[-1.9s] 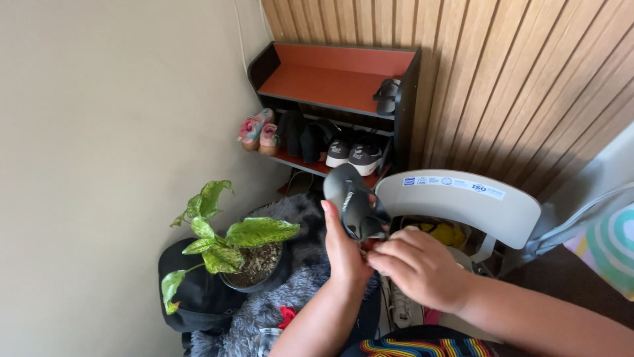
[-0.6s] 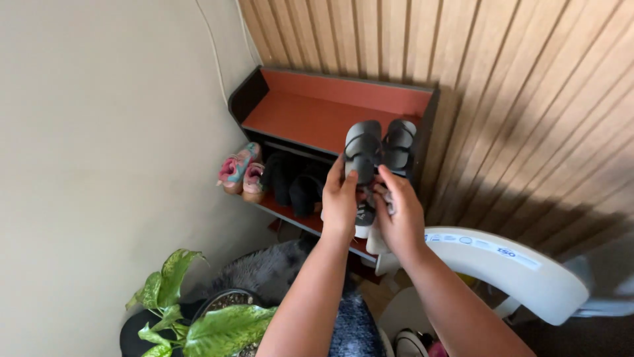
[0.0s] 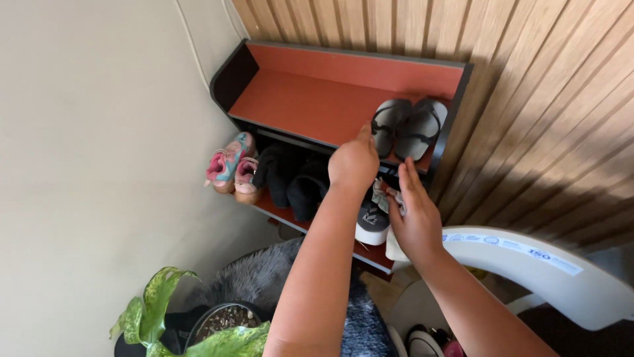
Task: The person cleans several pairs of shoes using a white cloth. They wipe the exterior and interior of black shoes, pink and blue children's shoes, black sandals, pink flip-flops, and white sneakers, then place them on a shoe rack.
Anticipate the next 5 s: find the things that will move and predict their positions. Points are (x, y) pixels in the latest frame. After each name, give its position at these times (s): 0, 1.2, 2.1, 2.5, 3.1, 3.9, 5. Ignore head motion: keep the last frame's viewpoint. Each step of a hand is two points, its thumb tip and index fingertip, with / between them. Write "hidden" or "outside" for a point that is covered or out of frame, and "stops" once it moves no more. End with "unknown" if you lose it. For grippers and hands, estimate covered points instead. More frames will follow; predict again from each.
black and grey flip-flop: (389, 126) (345, 269) stops
white and red cloth: (390, 198) (427, 228) (520, 352) outside outside outside outside
pink flip-flop: (453, 350) (453, 350) (453, 350) (466, 327) outside outside outside
left hand: (369, 141)/(366, 123) (397, 187)/(375, 162) outside (494, 348)/(466, 331) outside outside outside
right hand: (389, 196)/(402, 161) (426, 213)/(438, 190) outside/(522, 351) outside outside outside outside

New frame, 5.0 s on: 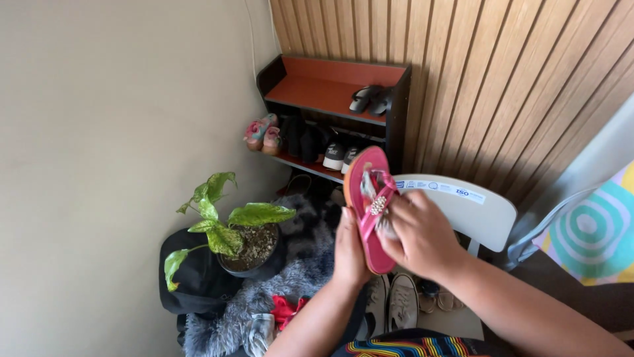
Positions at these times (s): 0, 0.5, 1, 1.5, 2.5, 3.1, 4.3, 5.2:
white and red cloth: (381, 210) (370, 226) (374, 221) (372, 214) (400, 180) (426, 176) (406, 254) (383, 167)
pink flip-flop: (371, 208) (352, 201) (362, 202) (370, 194) (388, 209) (392, 225) (363, 212) (373, 122)
left hand: (353, 201)/(376, 189) (333, 206)/(347, 196) (345, 208)/(356, 196) (353, 200)/(366, 192) (401, 232)/(385, 195) (385, 231)/(391, 202) (349, 215)/(351, 200) (380, 174)/(351, 146)
right hand: (378, 229)/(383, 217) (373, 244)/(376, 231) (386, 229)/(380, 225) (390, 230)/(380, 224) (404, 209)/(389, 179) (438, 196)/(425, 178) (402, 265)/(399, 240) (373, 173)/(371, 147)

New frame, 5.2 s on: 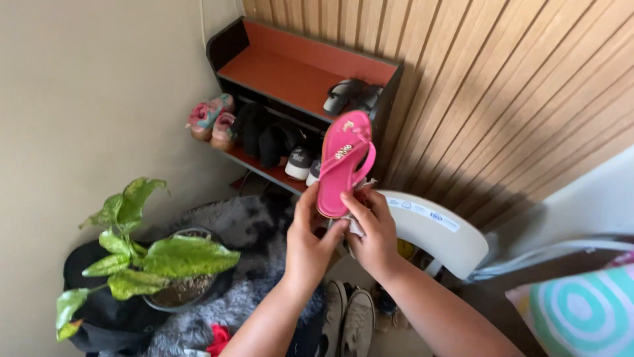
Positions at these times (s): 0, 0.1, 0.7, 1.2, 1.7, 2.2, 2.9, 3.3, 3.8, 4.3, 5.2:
white and red cloth: (354, 216) (347, 188) (309, 113) (313, 108) (359, 147) (416, 243) outside outside (399, 336) (355, 309) (359, 314)
pink flip-flop: (345, 163) (336, 139) (307, 75) (318, 71) (312, 59) hidden hidden hidden hidden hidden hidden
white canvas sneaker: (358, 322) (358, 322) (358, 322) (358, 322) (358, 322) (366, 320) (377, 316) (414, 324) (405, 318) (393, 336) (393, 336)
left hand: (349, 225)/(314, 182) (338, 194)/(307, 160) (303, 101)/(290, 84) (304, 96)/(290, 80) (336, 123)/(331, 93) (404, 252)/(413, 231) (366, 342)/(365, 331) (388, 354)/(395, 341) (389, 342)/(393, 326) (347, 324)/(349, 302) (357, 312)/(354, 317)
right hand: (341, 217)/(340, 191) (334, 190)/(332, 167) (303, 122)/(309, 92) (304, 112)/(316, 88) (354, 144)/(380, 119) (405, 253)/(415, 234) outside/(389, 335) outside/(405, 349) (396, 341)/(399, 324) (347, 318)/(349, 301) (357, 317)/(360, 292)

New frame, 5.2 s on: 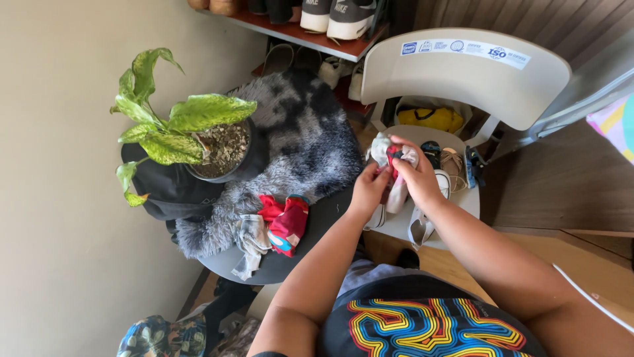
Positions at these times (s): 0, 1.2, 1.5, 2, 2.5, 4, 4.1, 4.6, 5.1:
white and red cloth: (393, 164) (465, 214) (466, 195) (467, 198) (458, 188) (452, 191) (432, 179) (363, 121) outside
blue and black Batman sandal: (430, 154) (430, 154) (430, 154) (431, 146) (425, 142) (408, 102) (390, 85) (318, 42) outside
blue and black Batman sandal: (473, 167) (473, 167) (473, 167) (471, 161) (462, 155) (470, 87) (450, 70) (375, 52) outside
left hand: (391, 166)/(389, 172) (437, 204)/(435, 196) (433, 176)/(438, 168) (440, 165)/(431, 166) (427, 170)/(426, 142) (436, 152)/(430, 130) (420, 137)/(408, 120) (342, 91)/(333, 70) outside
right hand: (391, 161)/(392, 135) (462, 204)/(464, 197) (455, 194)/(474, 178) (460, 198)/(461, 188) (457, 193)/(454, 176) (448, 176)/(455, 159) (425, 163)/(423, 149) (360, 121)/(359, 70) outside

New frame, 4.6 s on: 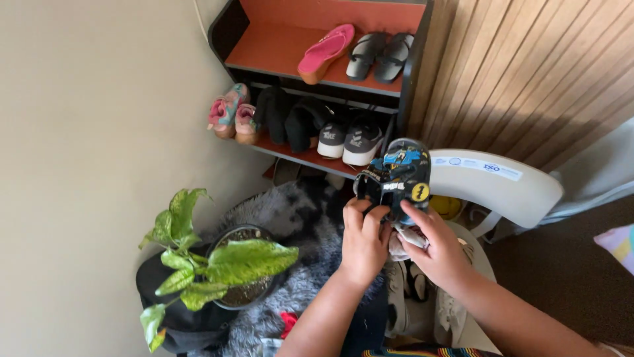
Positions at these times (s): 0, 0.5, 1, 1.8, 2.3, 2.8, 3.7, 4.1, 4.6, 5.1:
white and red cloth: (407, 240) (392, 132) (383, 108) (379, 107) (380, 106) (369, 104) (318, 122) (296, 97) (301, 89) (349, 104)
pink flip-flop: (325, 52) (325, 52) (325, 52) (325, 52) (342, 55) (300, 50) (255, 38) (253, 42) (252, 34) (235, 36)
blue and black Batman sandal: (371, 184) (360, 65) (371, 49) (370, 51) (377, 44) (377, 44) (377, 44) (377, 44) (377, 44) (359, 33)
blue and black Batman sandal: (405, 178) (400, 71) (401, 57) (400, 56) (407, 51) (401, 47) (315, 65) (289, 38) (299, 39) (350, 23)
left hand: (389, 217)/(387, 208) (373, 105)/(370, 89) (375, 75)/(379, 59) (378, 79)/(357, 47) (340, 88)/(332, 65) (304, 79)/(291, 58) (257, 65)/(243, 46) (257, 72)/(241, 50) (249, 63)/(239, 41) (355, 51)/(343, 15)
right hand: (401, 236)/(402, 202) (390, 123)/(395, 100) (389, 94)/(400, 78) (378, 98)/(396, 75) (381, 94)/(395, 72) (371, 99)/(381, 77) (318, 121)/(321, 96) (291, 84)/(292, 63) (294, 71)/(298, 49) (357, 89)/(369, 69)

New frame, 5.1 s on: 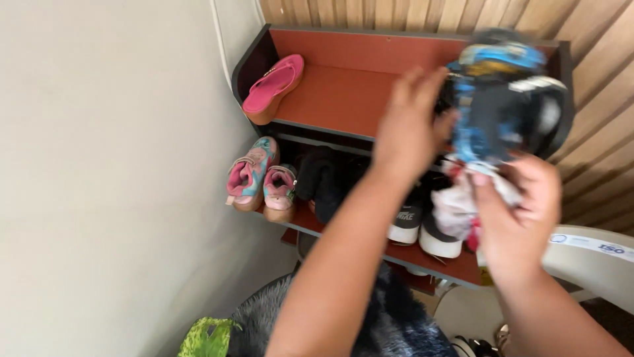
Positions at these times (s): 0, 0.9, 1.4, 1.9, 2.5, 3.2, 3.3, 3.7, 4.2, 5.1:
white and red cloth: (466, 203) (417, 176) (398, 158) (412, 184) (568, 313) outside outside outside outside outside
blue and black Batman sandal: (449, 91) (370, 108) (365, 102) (389, 105) (443, 159) stops
blue and black Batman sandal: (503, 99) (432, 103) (410, 99) (428, 110) (456, 149) stops
left hand: (451, 117)/(440, 71) (372, 130)/(360, 119) (360, 125)/(354, 118) (371, 125)/(374, 114) (546, 314)/(573, 285) outside outside outside outside outside
right hand: (479, 182)/(507, 159) (408, 154)/(416, 126) (389, 134)/(391, 117) (405, 157)/(411, 137) (556, 279)/(556, 254) outside outside outside outside outside

